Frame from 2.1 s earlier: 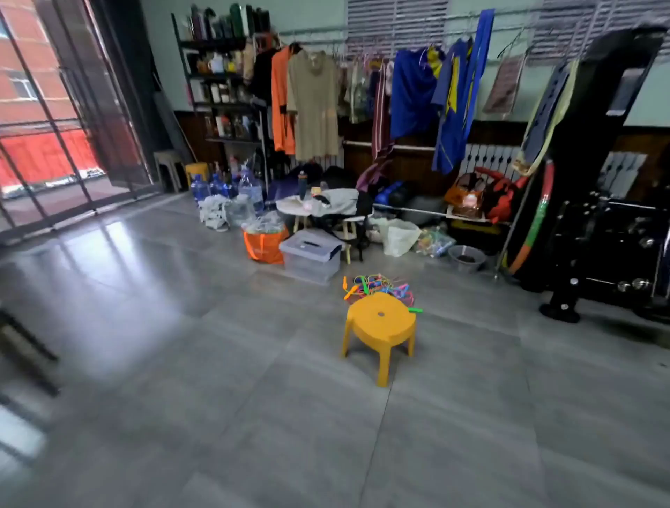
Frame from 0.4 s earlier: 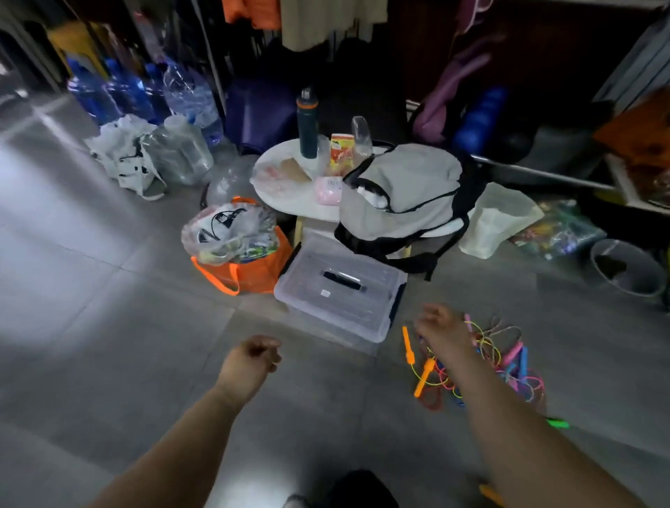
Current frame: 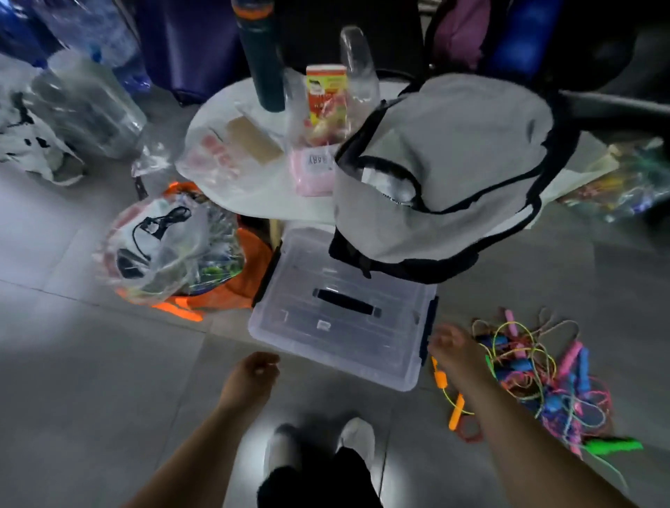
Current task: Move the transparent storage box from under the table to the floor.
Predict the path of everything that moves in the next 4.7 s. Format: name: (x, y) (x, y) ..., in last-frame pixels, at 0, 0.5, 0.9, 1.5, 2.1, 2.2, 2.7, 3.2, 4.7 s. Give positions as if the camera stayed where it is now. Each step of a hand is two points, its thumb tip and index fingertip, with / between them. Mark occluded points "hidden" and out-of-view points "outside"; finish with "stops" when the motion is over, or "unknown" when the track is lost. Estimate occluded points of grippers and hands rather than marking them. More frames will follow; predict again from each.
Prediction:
transparent storage box with black handle: (344, 309) (347, 310) (345, 318) (380, 393) outside outside outside outside outside
left hand: (274, 369)/(278, 360) (295, 299)/(271, 271) (280, 301)/(262, 279) (258, 364)/(253, 325) outside outside outside outside outside
right hand: (430, 341)/(429, 327) (406, 319)/(433, 307) (409, 316)/(426, 312) (521, 424)/(556, 398) unknown

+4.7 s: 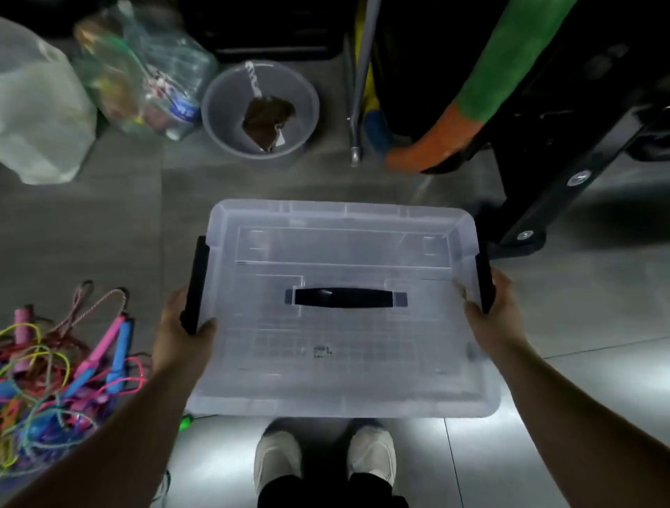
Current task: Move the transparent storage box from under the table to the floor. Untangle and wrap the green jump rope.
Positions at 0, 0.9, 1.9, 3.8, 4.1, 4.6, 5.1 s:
transparent storage box with black handle: (342, 307) (374, 252) stops
green jump rope: (127, 391) (127, 391) (127, 391) (151, 410) (149, 410) (116, 388) outside
left hand: (212, 321)/(195, 300) (147, 337)/(153, 325) unknown
right hand: (466, 297)/(485, 263) (431, 251)/(420, 232) unknown

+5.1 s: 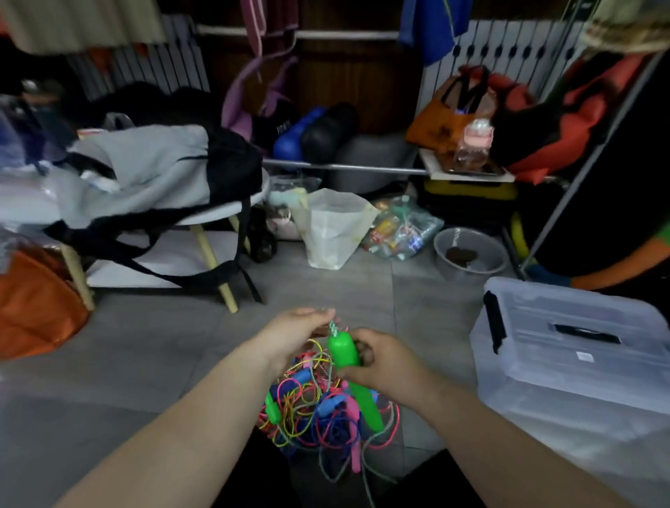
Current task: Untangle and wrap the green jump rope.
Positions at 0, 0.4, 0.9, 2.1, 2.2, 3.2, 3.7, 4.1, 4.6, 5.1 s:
green jump rope: (348, 372) (301, 348) (219, 318) (310, 340) (314, 335) (321, 340) (310, 358) (310, 390) (300, 390) (288, 383)
left hand: (335, 310)/(342, 321) (344, 280)/(369, 287) (229, 262)/(246, 267) (297, 289)/(313, 286) (291, 287)/(306, 285) (281, 363)/(282, 365) (290, 324)/(301, 330) (318, 364)/(325, 348) (291, 356)/(290, 320) (233, 340)/(240, 343)
right hand: (329, 374)/(329, 347) (355, 326)/(363, 259) (396, 303)/(404, 307) (301, 371)/(303, 351) (308, 360)/(309, 350) (350, 284)/(351, 296) (335, 327)/(345, 330) (314, 344)/(319, 348) (341, 347)/(341, 350) (366, 344)/(365, 347)

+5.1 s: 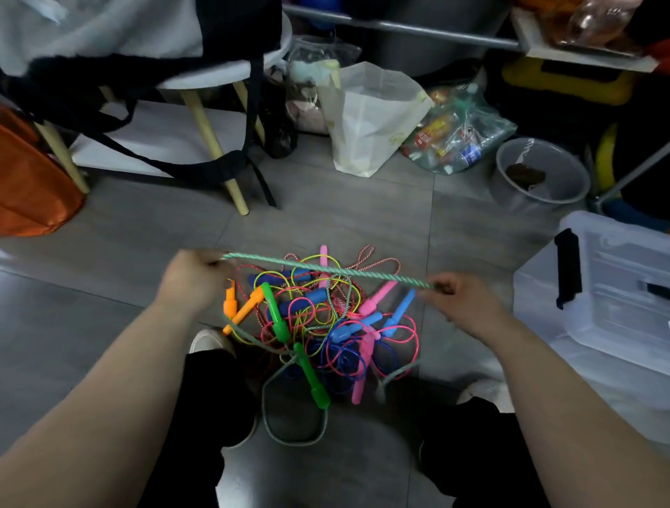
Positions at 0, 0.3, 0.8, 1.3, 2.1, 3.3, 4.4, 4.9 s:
green jump rope: (304, 330) (308, 353) (316, 346) (293, 333) (273, 345) (267, 440) (296, 345) (306, 344)
left hand: (234, 263)/(244, 267) (333, 299)/(335, 238) (343, 312)/(337, 316) (200, 261)/(198, 254) (161, 244)/(176, 249) (325, 290)/(319, 322) (151, 206)/(164, 215) (261, 293)/(262, 294)
right hand: (412, 289)/(411, 294) (369, 292)/(366, 306) (347, 301)/(356, 313) (406, 286)/(407, 288) (416, 258)/(425, 269) (301, 278)/(316, 291) (432, 267)/(427, 291) (372, 293)/(366, 304)

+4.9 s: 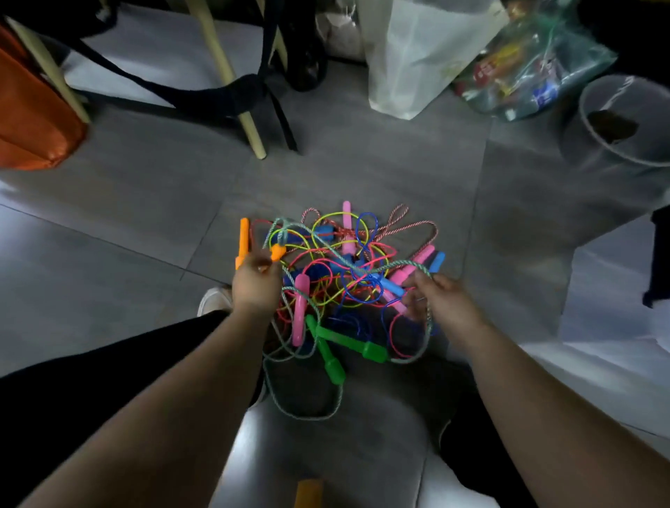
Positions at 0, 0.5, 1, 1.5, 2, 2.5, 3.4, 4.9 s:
green jump rope: (327, 325) (330, 349) (343, 335) (385, 316) outside (334, 496) (317, 507) (335, 263)
left hand: (275, 259)/(277, 260) (303, 355)/(324, 361) (343, 343)/(330, 346) (353, 331)/(354, 331) unknown
right hand: (412, 271)/(404, 285) (352, 362)/(355, 346) (374, 342)/(385, 335) (453, 300)/(449, 298) (421, 462)/(384, 402) (429, 454)/(448, 421) (482, 393)/(419, 330) (393, 336)/(404, 325)

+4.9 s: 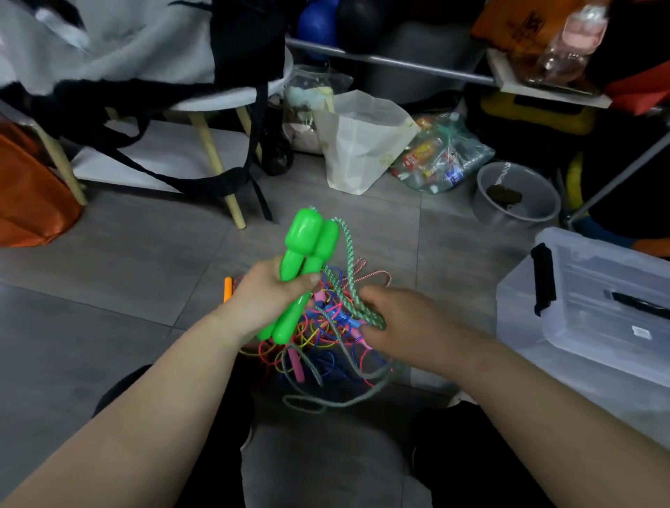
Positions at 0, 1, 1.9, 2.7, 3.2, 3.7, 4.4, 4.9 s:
green jump rope: (312, 278) (375, 307) (331, 286) (355, 266) (348, 260) (310, 253) (345, 301) (368, 359)
left hand: (320, 279)/(315, 283) (358, 326)/(357, 303) (347, 299)/(349, 301) (345, 298)/(349, 286) (337, 281)/(342, 281) (296, 270)/(296, 273) (316, 304)/(321, 272) (341, 369)/(357, 353)
right hand: (349, 317)/(354, 310) (361, 281)/(350, 280) (322, 274)/(330, 291) (356, 249)/(372, 268) (354, 246)/(366, 271) (351, 285)/(345, 288) (375, 323)/(363, 313) (358, 273)/(386, 276)

